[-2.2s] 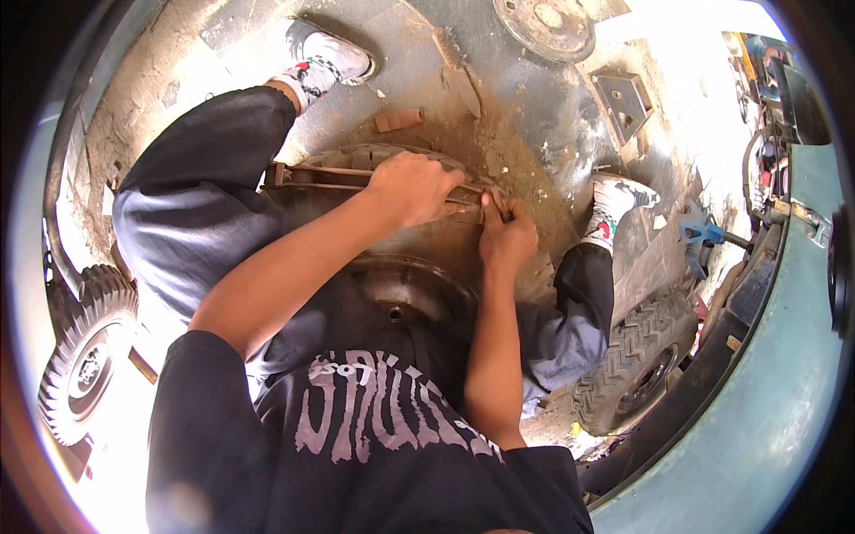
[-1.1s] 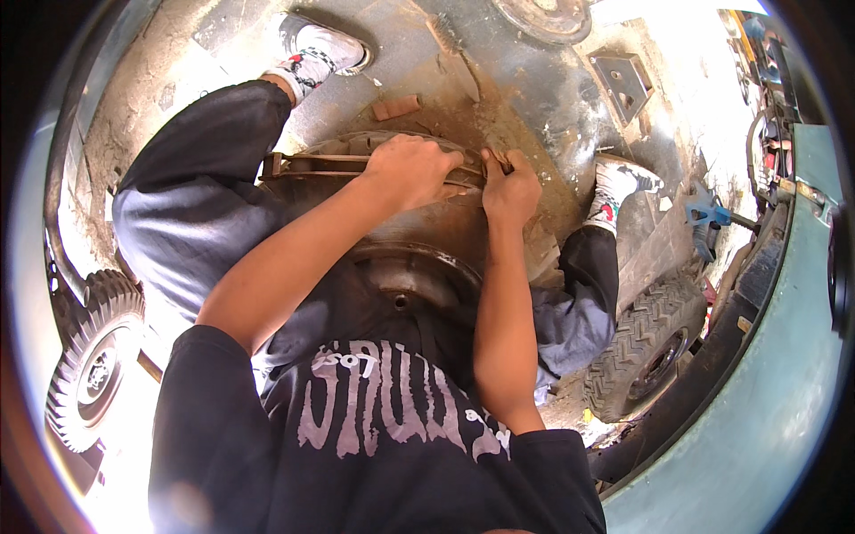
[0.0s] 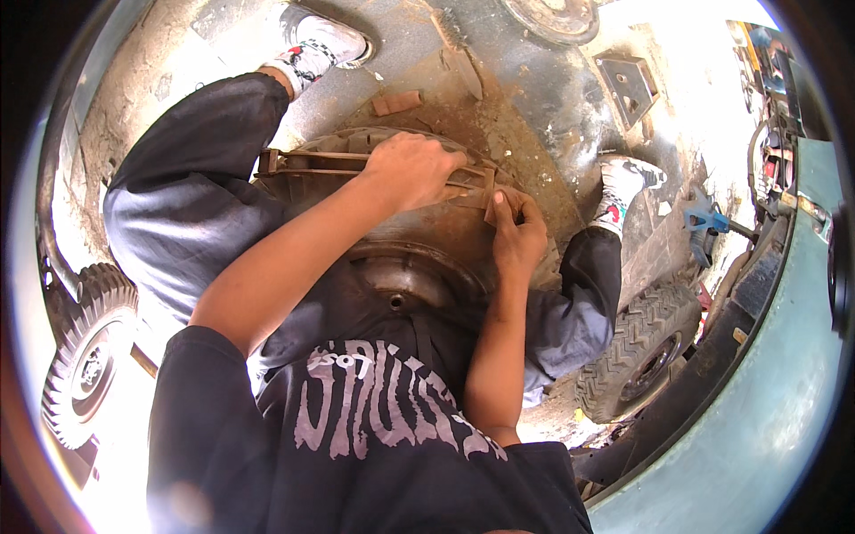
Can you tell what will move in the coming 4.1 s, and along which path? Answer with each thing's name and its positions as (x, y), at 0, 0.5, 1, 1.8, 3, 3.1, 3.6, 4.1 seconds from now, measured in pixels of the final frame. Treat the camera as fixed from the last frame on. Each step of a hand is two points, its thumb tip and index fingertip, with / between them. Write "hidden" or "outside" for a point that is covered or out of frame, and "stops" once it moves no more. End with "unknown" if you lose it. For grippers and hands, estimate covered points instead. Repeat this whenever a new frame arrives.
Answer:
long rusty metal bracket: (371, 166) (372, 164) (374, 163) (375, 161) (389, 173) stops
small piece of sandpaper: (505, 204) (497, 188) (512, 197) (524, 223) (480, 188) (477, 185) (483, 188) (493, 189)
left hand: (460, 196)/(450, 165) (459, 194)/(449, 165) (460, 195)/(452, 164) (455, 185)/(439, 152) stops
right hand: (497, 194)/(506, 196) (489, 177)/(502, 187) (499, 186)/(507, 201) (522, 219)/(533, 206) (467, 204)/(478, 186) (468, 205)/(480, 186) (460, 217)/(484, 186) (475, 210)/(498, 182)

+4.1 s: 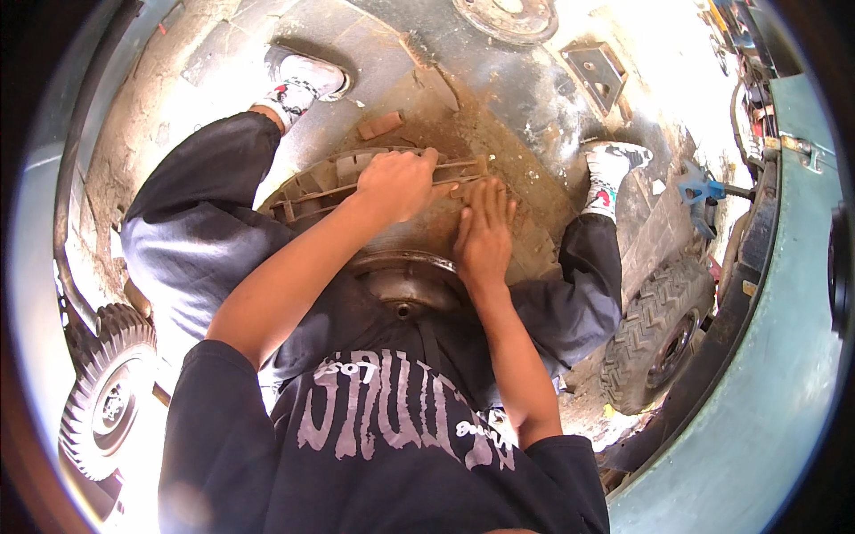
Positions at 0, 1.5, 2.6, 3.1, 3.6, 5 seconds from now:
small piece of sandpaper: (478, 188) (516, 217) (518, 227) (503, 216) (469, 191) (509, 190)
left hand: (449, 187)/(423, 161) (452, 185)/(424, 162) (450, 181)/(423, 156) (453, 185)/(424, 158) (450, 186)/(423, 160) (461, 170)/(428, 161)
right hand: (464, 210)/(482, 181) (524, 211)/(525, 199) (533, 216)/(536, 204) (512, 201)/(507, 198) (468, 192)/(474, 184) (510, 190)/(504, 180)

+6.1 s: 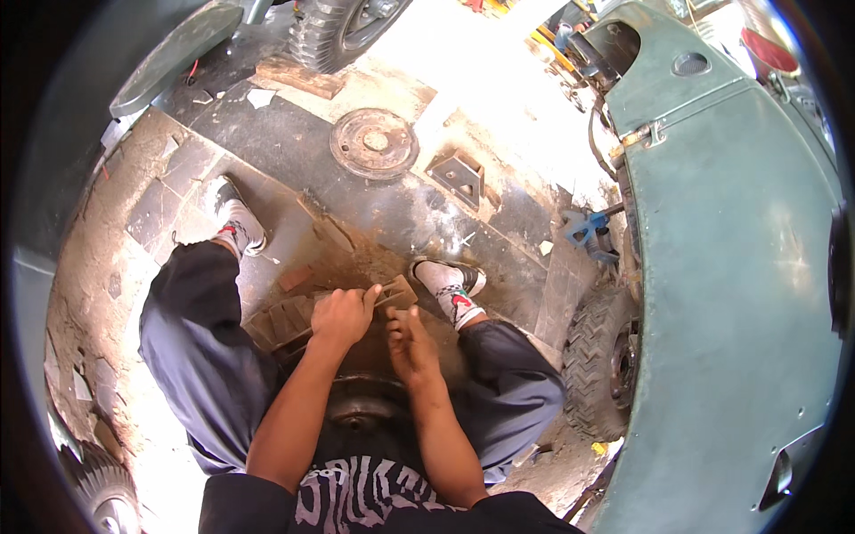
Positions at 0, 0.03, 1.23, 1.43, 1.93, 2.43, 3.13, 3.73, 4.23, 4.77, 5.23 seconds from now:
long rusty metal bracket: (347, 320) (349, 324) (360, 313) (352, 306) (325, 329) (331, 336) stops
small piece of sandpaper: (402, 314) (408, 319) (434, 338) (418, 331) (387, 328) (434, 319) (401, 317) (402, 324) (404, 317) (413, 322) (417, 312)
left hand: (378, 289)/(358, 307) (379, 291)/(359, 309) (382, 290)/(357, 294) (379, 286)/(354, 295) (375, 298)/(343, 312) (389, 300)/(357, 322) stops
right hand: (410, 310)/(397, 310) (422, 313)/(407, 314) (451, 328)/(443, 323) (436, 323)/(421, 319) (410, 322)/(395, 312) (423, 315)/(429, 313) (399, 322)/(405, 315) (396, 325)/(404, 311) (408, 316)/(409, 308) (404, 320)/(413, 316) (412, 313)/(417, 305)

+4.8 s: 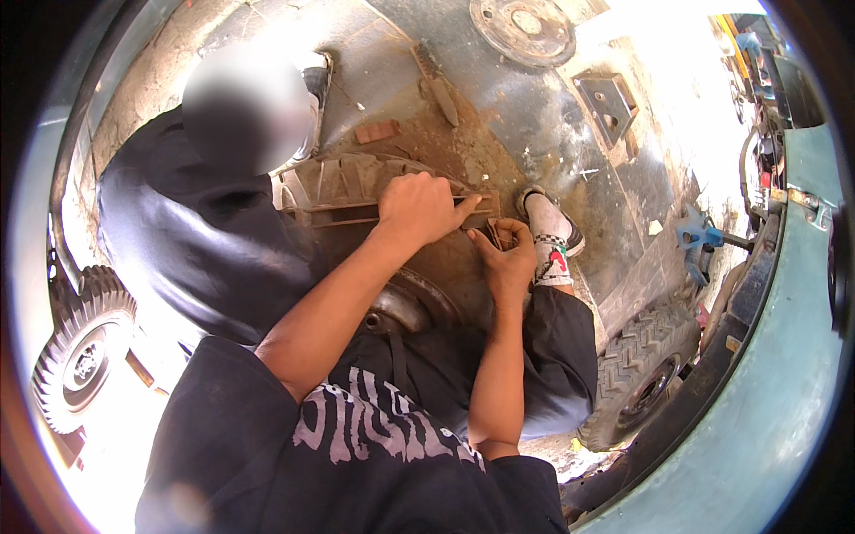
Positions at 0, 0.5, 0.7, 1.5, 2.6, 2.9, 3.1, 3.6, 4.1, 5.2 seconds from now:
small piece of sandpaper: (494, 235) (504, 225) (496, 223) (474, 230) (498, 224) (518, 223) (493, 221) (473, 225) (470, 226) (481, 221)
right hand: (485, 228)/(497, 227) (498, 225)/(508, 218) (496, 224)/(504, 217) (483, 229)/(490, 225) (498, 222)/(505, 221) (507, 218)/(516, 213) (492, 220)/(501, 214) (472, 222)/(481, 219) stops

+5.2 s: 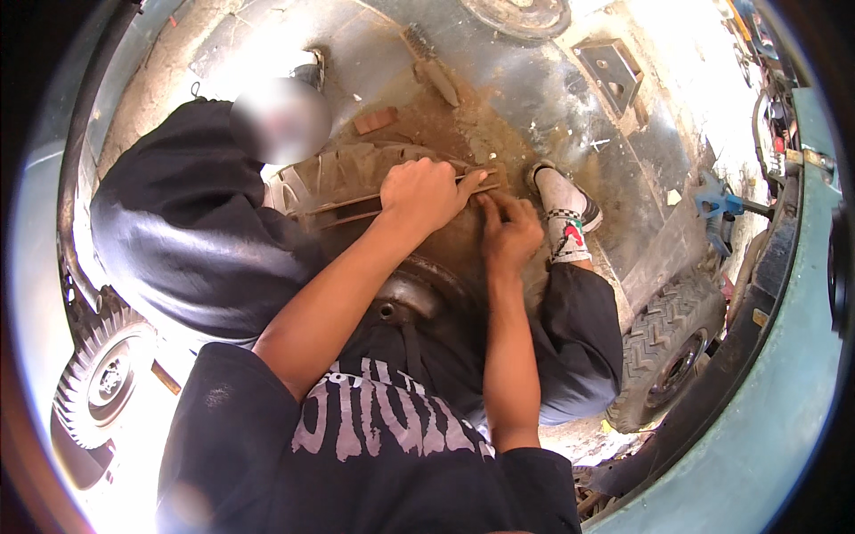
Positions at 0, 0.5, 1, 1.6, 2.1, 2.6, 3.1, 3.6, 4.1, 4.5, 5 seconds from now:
long rusty metal bracket: (394, 203) (394, 203) (396, 203) (397, 201) (412, 198) (364, 198) (370, 192) (374, 199) (375, 210) (380, 217) (382, 220)
small piece of sandpaper: (489, 200) (521, 201) (482, 207) (543, 207) (531, 197) (547, 220) (508, 220) (490, 223) (487, 216) (489, 218) (491, 199)
left hand: (485, 177)/(435, 193) (485, 177)/(433, 193) (480, 179)/(433, 196) (478, 178)/(431, 192) (485, 178)/(434, 181) (444, 213)/(409, 187) (443, 227)/(430, 188) (446, 227)/(418, 201) (450, 230)/(425, 207) (451, 231)/(426, 211) (454, 229)/(430, 212)
right hand: (484, 198)/(492, 196) (509, 197)/(519, 196) (483, 205)/(492, 200) (532, 199)/(540, 199) (520, 188)/(523, 186) (541, 212)/(546, 204) (499, 220)/(510, 208) (483, 219)/(491, 215) (484, 206)/(492, 208) (487, 209)/(495, 210) (487, 197)/(495, 198)

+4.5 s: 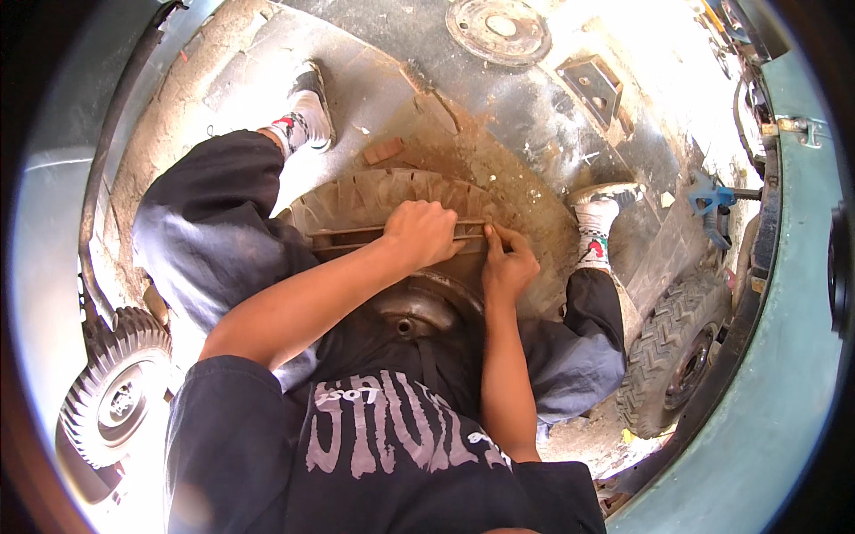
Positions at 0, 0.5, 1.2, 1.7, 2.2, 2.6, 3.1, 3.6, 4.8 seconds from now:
small piece of sandpaper: (494, 232) (495, 214) (495, 229) (497, 209) (497, 216) (496, 212) (498, 244) (499, 246) (566, 253)
right hand: (491, 225)/(499, 225) (491, 213)/(498, 213) (491, 222)/(497, 225) (491, 208)/(498, 211) (491, 219)/(498, 221) (490, 216)/(497, 219) (491, 238)/(499, 238) (489, 241)/(500, 242) (560, 243)/(561, 242)

